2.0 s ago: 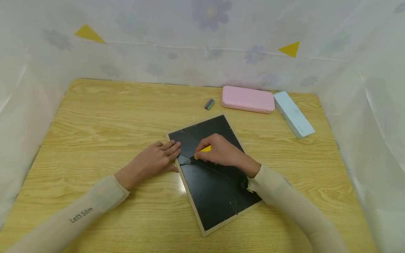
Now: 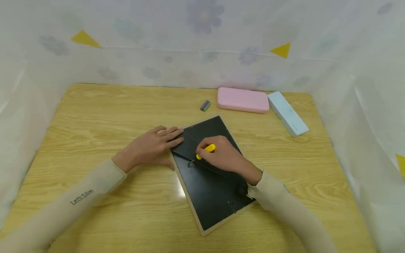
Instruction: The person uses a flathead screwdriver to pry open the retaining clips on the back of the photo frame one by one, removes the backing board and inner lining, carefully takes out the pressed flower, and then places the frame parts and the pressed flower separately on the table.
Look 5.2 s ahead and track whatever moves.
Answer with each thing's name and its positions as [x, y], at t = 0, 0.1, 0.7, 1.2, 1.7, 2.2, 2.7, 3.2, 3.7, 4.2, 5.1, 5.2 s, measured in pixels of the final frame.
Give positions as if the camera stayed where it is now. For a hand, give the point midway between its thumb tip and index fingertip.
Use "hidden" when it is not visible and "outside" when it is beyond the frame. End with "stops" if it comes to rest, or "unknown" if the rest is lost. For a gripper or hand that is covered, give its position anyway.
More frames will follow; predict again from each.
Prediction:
yellow-handled flathead screwdriver: [202, 155] [205, 155] [211, 150] [206, 145] [198, 155] [193, 156] [192, 160] [190, 158] [186, 156] hidden hidden hidden
black backing board with stand: [211, 174] [211, 174] [213, 172] [217, 160] stops
wooden photo frame with glass pane: [211, 175] [211, 175] [213, 173] [217, 162] stops
left hand: [180, 155] [180, 153] [179, 156] [180, 168] [181, 177] [178, 176] stops
right hand: [198, 154] [201, 154] [209, 149] [207, 146] [200, 152] [194, 155] [190, 162] [185, 161] [182, 158] [179, 156] [169, 152] [175, 149]

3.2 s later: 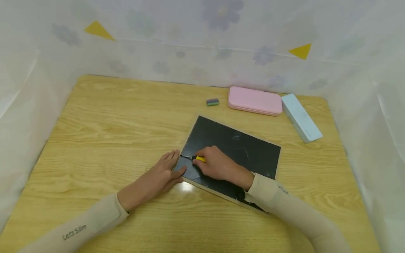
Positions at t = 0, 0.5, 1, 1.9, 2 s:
right hand: [193, 161] [190, 158] [188, 156] [178, 152] [185, 149]

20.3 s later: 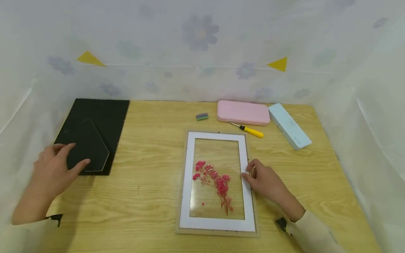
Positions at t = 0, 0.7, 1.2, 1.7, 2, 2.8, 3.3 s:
white rectangular mat liner: [216, 179] [216, 179] [216, 179] [217, 178] [217, 177] [209, 173] hidden
left hand: [85, 154] [186, 190] [189, 190] [188, 195] [189, 197] [177, 187] unknown
right hand: [247, 173] [247, 182] [247, 182] [248, 182] [248, 182] [250, 175] unknown

